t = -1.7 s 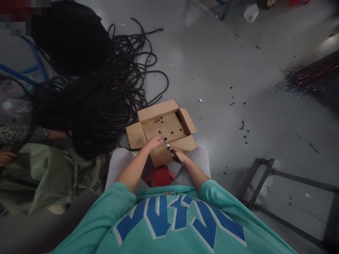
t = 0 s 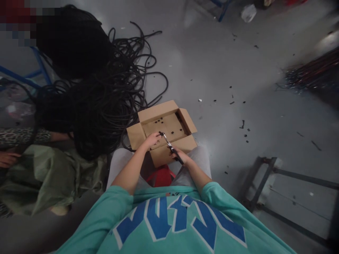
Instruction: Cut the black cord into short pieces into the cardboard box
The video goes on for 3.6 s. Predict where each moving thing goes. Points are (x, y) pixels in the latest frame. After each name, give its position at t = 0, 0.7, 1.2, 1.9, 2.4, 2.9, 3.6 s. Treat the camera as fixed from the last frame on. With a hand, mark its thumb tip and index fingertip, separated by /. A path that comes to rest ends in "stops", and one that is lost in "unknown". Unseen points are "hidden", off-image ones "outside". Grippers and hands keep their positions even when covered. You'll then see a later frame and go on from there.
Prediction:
right hand: (172, 157)/(168, 147) (172, 157)/(167, 148) (170, 156)/(166, 149) (171, 154)/(166, 146) (165, 151)/(163, 146) stops

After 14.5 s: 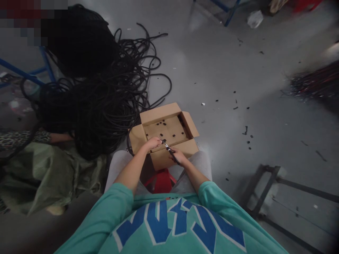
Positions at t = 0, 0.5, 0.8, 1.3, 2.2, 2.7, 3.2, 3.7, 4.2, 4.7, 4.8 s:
left hand: (164, 143)/(160, 145) (160, 141)/(161, 140) (160, 140)/(159, 138) (163, 140)/(163, 142) (164, 140)/(163, 144) (165, 141)/(164, 141) (165, 142)/(165, 142) (165, 141)/(164, 142) (166, 143)/(164, 145) (164, 142)/(161, 143) (163, 142)/(162, 142)

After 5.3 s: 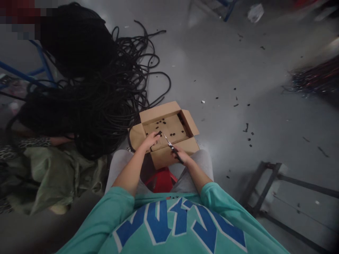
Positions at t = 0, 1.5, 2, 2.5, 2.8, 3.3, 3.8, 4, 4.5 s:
left hand: (160, 136)/(161, 136) (163, 141)/(164, 144) (164, 141)/(163, 141) (165, 141)/(164, 143) (165, 139)/(162, 143) (161, 139)/(161, 137) (164, 141)/(164, 142) stops

